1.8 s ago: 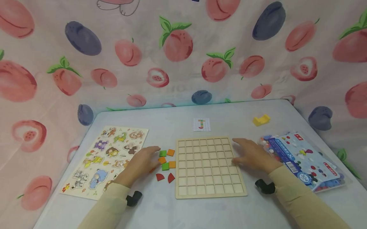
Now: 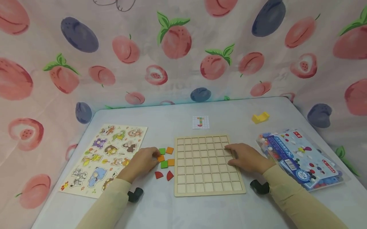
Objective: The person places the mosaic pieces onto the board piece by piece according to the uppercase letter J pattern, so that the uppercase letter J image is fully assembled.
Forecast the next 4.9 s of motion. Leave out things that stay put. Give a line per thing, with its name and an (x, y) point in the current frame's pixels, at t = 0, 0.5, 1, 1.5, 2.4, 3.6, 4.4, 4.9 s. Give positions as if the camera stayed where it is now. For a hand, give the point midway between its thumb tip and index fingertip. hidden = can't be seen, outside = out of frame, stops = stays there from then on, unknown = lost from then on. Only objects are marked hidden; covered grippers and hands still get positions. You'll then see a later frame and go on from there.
orange square mosaic tile: (161, 158) (161, 158) (162, 158) (162, 157) (169, 152) (188, 146) (192, 146) (194, 146)
left hand: (161, 159) (160, 158) (161, 158) (162, 157) (171, 151) (188, 145) (192, 144) (194, 144)

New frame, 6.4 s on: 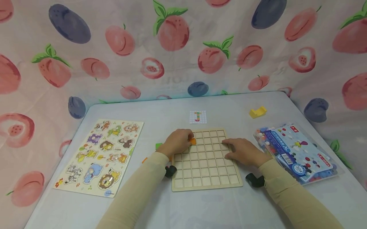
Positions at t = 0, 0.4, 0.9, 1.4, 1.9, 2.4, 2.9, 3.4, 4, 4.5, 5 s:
left hand: (193, 140) (193, 140) (189, 138) (178, 139) (171, 143) (164, 148) (162, 154) (163, 158) (162, 160) (160, 159) (160, 157)

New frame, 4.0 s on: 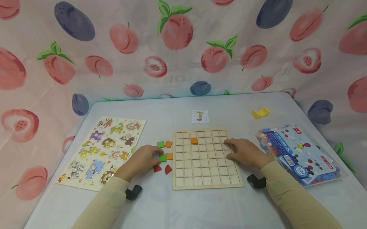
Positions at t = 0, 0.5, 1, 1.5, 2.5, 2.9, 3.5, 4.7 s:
green square mosaic tile: (162, 158) (162, 157) (161, 155) (163, 151) (174, 146) (179, 144) (190, 143) (197, 141)
left hand: (163, 158) (161, 157) (161, 155) (163, 151) (174, 146) (180, 144) (189, 142) (197, 139)

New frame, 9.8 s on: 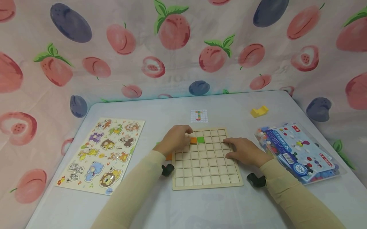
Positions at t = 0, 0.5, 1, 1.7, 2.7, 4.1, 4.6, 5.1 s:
left hand: (192, 135) (184, 137) (177, 139) (169, 142) (169, 144) (170, 145) (170, 144) (173, 139)

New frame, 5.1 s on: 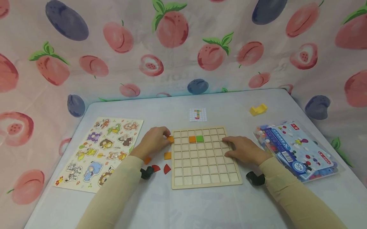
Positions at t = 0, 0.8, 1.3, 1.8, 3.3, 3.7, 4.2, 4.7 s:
orange square mosaic tile: (170, 139) (188, 139) (195, 139) (201, 138) (208, 138) stops
left hand: (171, 139) (189, 138) (196, 138) (202, 137) (209, 137) (209, 137) stops

